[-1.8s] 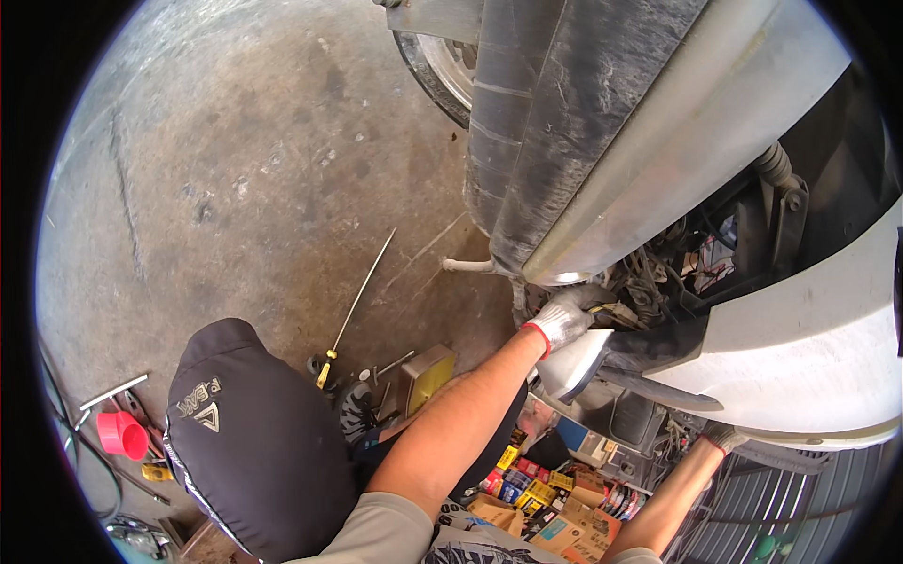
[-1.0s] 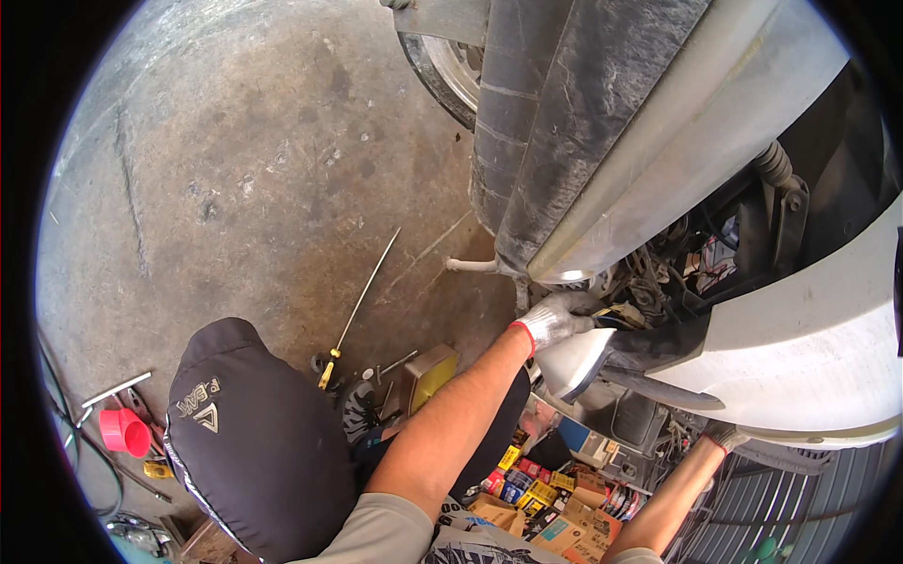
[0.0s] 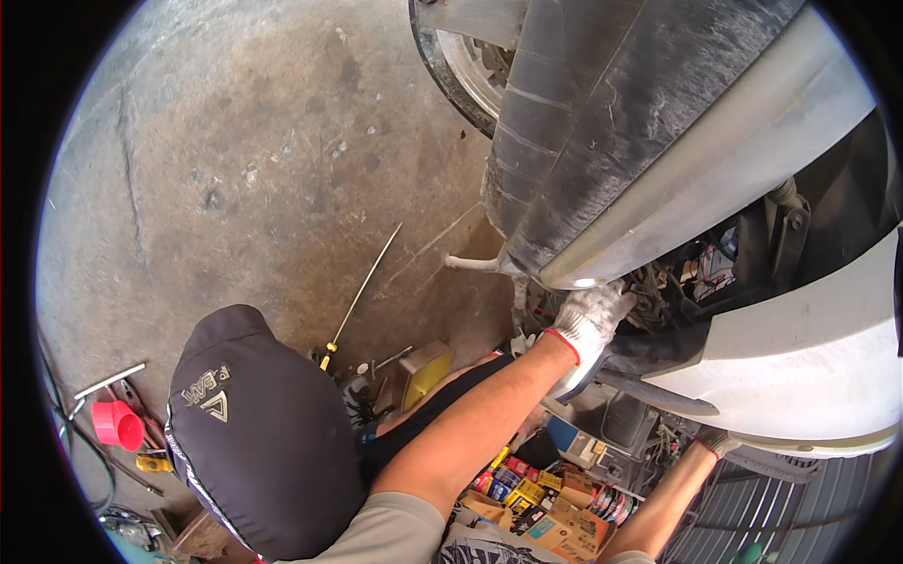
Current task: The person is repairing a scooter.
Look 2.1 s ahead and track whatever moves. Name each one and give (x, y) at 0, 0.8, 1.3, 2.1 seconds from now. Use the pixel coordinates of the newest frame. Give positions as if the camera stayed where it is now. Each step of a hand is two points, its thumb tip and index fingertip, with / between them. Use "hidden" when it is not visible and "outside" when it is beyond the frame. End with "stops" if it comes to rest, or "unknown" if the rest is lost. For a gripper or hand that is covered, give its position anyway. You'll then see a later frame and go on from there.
scooter wiring bundle with yellowish tape: (639, 307) (621, 319) stops
left hand: (617, 310)/(622, 302) (601, 301)/(608, 293) (591, 293)/(598, 291) (588, 294)/(593, 291)

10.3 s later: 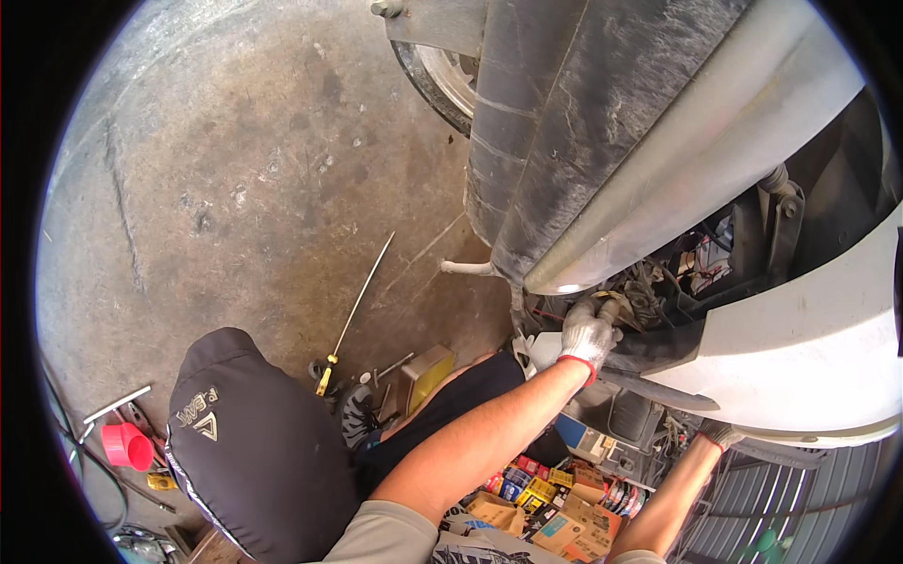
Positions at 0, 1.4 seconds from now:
left hand: (616, 299)/(613, 305) (609, 320)/(608, 309)

